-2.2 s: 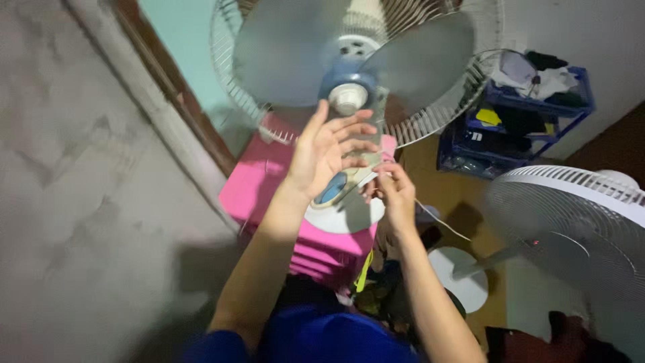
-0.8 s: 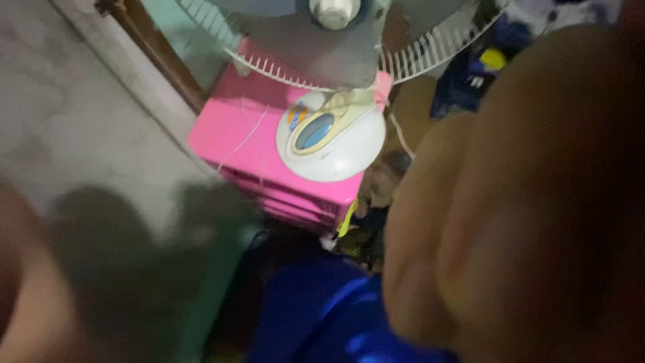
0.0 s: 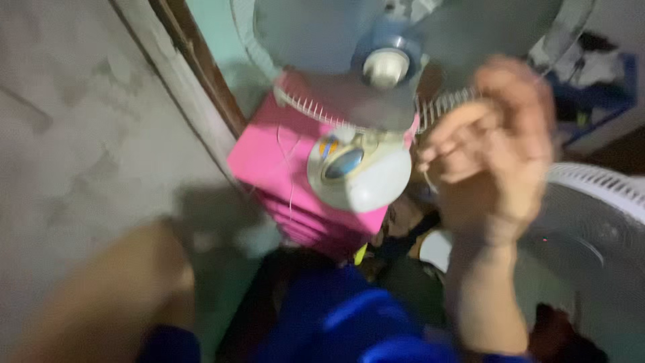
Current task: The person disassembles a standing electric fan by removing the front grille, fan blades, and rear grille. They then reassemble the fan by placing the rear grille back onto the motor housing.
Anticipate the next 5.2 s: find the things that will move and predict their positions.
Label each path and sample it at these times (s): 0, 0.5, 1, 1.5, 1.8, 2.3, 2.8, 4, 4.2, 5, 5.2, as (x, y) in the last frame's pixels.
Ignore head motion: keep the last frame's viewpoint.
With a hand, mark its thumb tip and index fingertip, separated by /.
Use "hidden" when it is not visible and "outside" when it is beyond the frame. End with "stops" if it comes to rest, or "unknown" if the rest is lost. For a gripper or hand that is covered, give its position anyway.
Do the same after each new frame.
white round blade cap: (385, 69) (385, 69) (388, 79) (390, 81) (407, 87) (382, 86) (395, 82) (398, 93) (402, 91) (420, 89) (409, 88)
translucent fan blade with blue hub: (387, 53) (387, 53) (390, 57) (392, 57) (396, 61) (374, 62) (384, 56) (379, 63) (382, 61) (383, 62) (378, 61)
left hand: (88, 178)/(189, 121) (368, 104)/(372, 111) (405, 79)/(363, 86) (401, 77)/(367, 66) (412, 83)/(387, 71) (364, 72)/(376, 111) (370, 73)/(405, 90) (401, 101)/(379, 96) (402, 106)/(382, 89) (403, 118)/(407, 100) (406, 101)/(380, 82)
right hand: (480, 136)/(466, 121) (426, 93)/(413, 122) (404, 106)/(415, 95) (400, 109)/(405, 100) (400, 114)/(402, 104) (392, 112)/(397, 104) (389, 116)/(390, 109) (380, 117)/(380, 114) stops

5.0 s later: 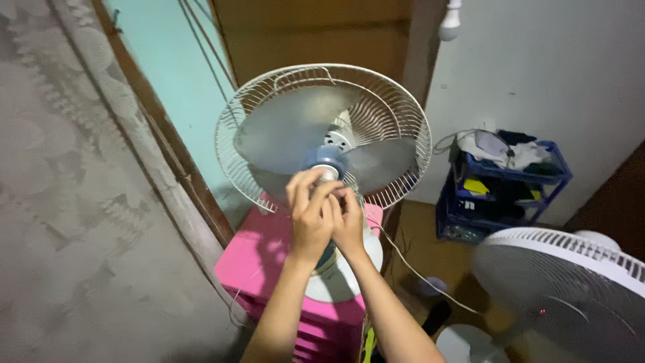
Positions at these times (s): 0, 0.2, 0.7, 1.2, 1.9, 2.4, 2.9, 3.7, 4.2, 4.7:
white round blade cap: (324, 174) (322, 175) (322, 175) (320, 176) (320, 178) (321, 173) (286, 217) (278, 257) (274, 260) hidden
translucent fan blade with blue hub: (326, 163) (324, 163) (319, 165) (317, 164) (317, 166) (318, 162) (316, 169) (311, 167) (318, 166) (318, 166)
left hand: (332, 194)/(327, 182) (333, 184)/(312, 175) (327, 190)/(312, 174) (320, 198)/(320, 180) (332, 202)/(317, 177) (329, 190)/(325, 174) (293, 226)/(280, 216) (278, 261)/(273, 245) (277, 249)/(277, 238) (287, 210)/(282, 195)
right hand: (332, 198)/(332, 198) (330, 198)/(332, 199) (329, 197)/(329, 199) (326, 197)/(327, 200) (327, 201)/(330, 201) (327, 195)/(328, 197) (330, 196)/(330, 197) (331, 203)/(336, 202) (332, 325)/(308, 301) (393, 193)/(396, 178)

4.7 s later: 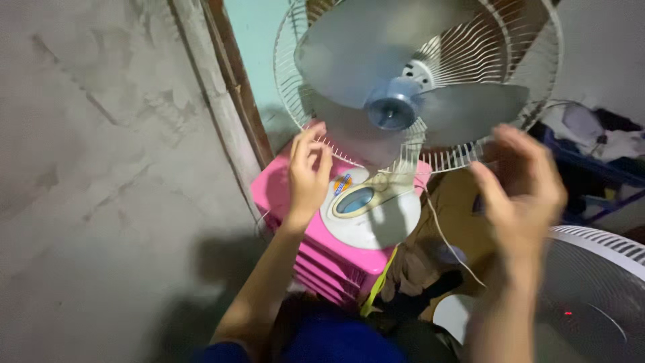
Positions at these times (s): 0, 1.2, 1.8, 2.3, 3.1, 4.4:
translucent fan blade with blue hub: (392, 108) (376, 107) (286, 199) (285, 197) (293, 172) (286, 180)
white lobed grille lock nut: hidden hidden (376, 76) (376, 76) (376, 76) (377, 90)
left hand: (329, 152)/(325, 134) outside (253, 107)/(248, 76) (230, 233)/(240, 227) (263, 209)/(266, 201) (368, 131)/(367, 93)
right hand: (473, 160)/(485, 141) (377, 126)/(389, 112) (301, 212)/(305, 195) (296, 196)/(304, 197) (377, 208)/(369, 202) (467, 145)/(519, 141)

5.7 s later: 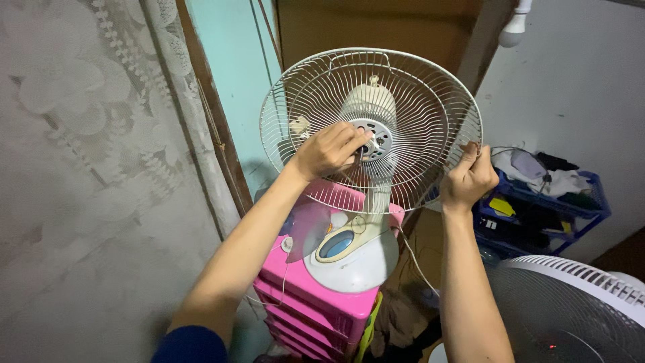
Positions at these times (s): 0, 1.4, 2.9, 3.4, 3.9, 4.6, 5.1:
left hand: (349, 150)/(368, 130) (378, 151)/(354, 134) (376, 165)/(347, 141) (374, 162)/(345, 144) (373, 169)/(343, 151) (361, 170)/(343, 151) (354, 179)/(351, 165)
right hand: (475, 141)/(465, 146) (472, 137)/(460, 145) (450, 169)/(436, 184) stops

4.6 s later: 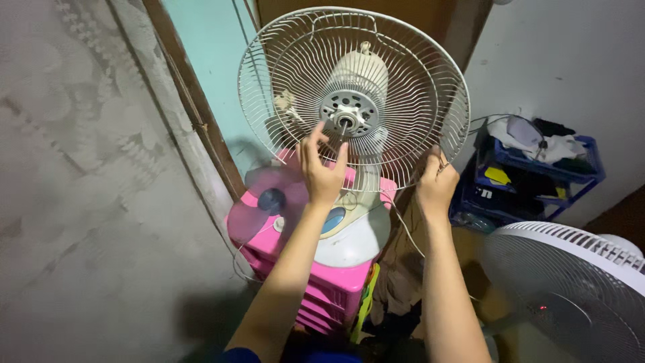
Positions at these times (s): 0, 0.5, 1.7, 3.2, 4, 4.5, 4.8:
left hand: (346, 147)/(327, 128) (339, 157)/(336, 143) (338, 147)/(326, 114) (335, 158)/(330, 138) (338, 153)/(323, 117) (340, 160)/(338, 144) (340, 154)/(327, 120)

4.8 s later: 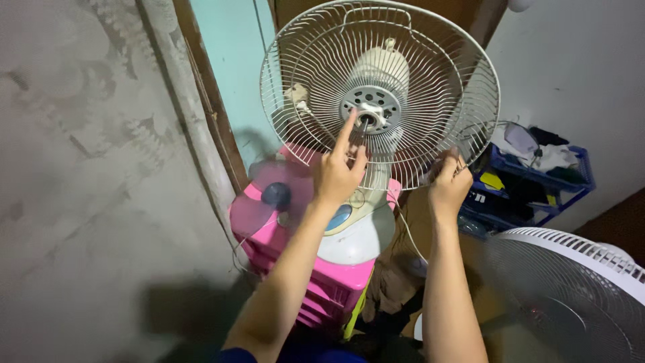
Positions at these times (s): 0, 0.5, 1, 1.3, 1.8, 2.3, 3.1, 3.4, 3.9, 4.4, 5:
white lobed grille lock nut: (367, 118) (366, 118) (367, 117) (367, 117) (362, 122) (360, 122) (363, 165) (353, 202) (305, 245) (308, 218) (306, 198)
left hand: (360, 152)/(350, 118) (352, 147)/(352, 114) (344, 162)/(344, 157) (282, 151)/(267, 138) (303, 165)/(307, 153) (300, 161)/(306, 152) (304, 167)/(311, 160) (311, 190)/(309, 181) (305, 247)/(308, 242) (295, 236)/(292, 220) (281, 247)/(283, 240)
right hand: (454, 152)/(436, 163) (427, 168)/(436, 165) (394, 201)/(406, 200) (367, 158)/(399, 150) (349, 128)/(367, 109) (342, 135)/(368, 118) (364, 164)/(373, 149) (353, 202)/(359, 192) (316, 244)/(318, 233) (313, 220)/(318, 215) (315, 197)/(319, 195)

